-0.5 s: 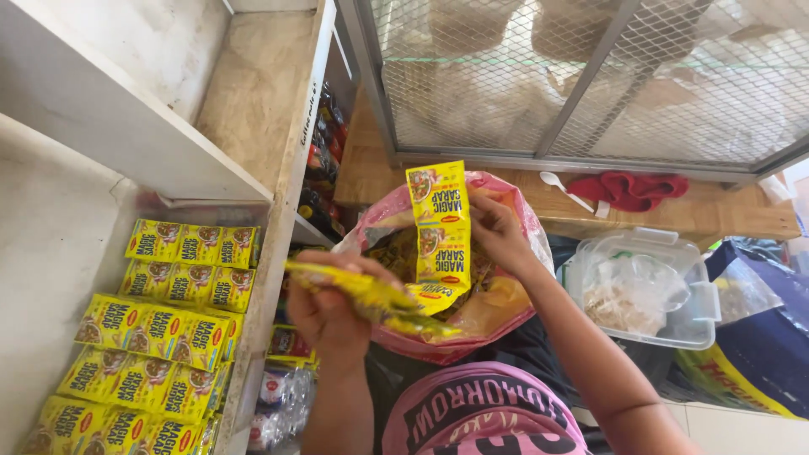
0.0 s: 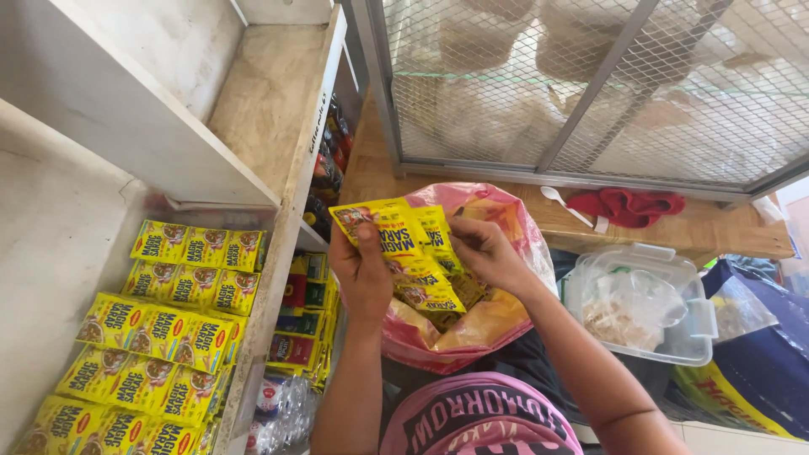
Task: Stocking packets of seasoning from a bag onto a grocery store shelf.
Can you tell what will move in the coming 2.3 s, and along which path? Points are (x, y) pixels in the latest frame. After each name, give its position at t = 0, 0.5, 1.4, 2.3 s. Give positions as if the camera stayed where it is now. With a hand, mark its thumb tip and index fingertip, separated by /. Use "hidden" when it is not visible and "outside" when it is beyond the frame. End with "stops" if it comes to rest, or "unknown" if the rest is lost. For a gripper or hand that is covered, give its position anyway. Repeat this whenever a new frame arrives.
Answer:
bunch of yellow seasoning packet strips: (394, 253) (422, 281) (434, 235) (421, 197)
yellow seasoning packet strip: (436, 243) (458, 219) (438, 231) (425, 194)
left hand: (359, 230)/(371, 217) (393, 249)/(404, 249) (442, 233)/(388, 209) (448, 222)/(415, 198)
right hand: (449, 248)/(438, 231) (480, 167)/(476, 152) (447, 210)/(442, 191) (450, 200)/(433, 181)

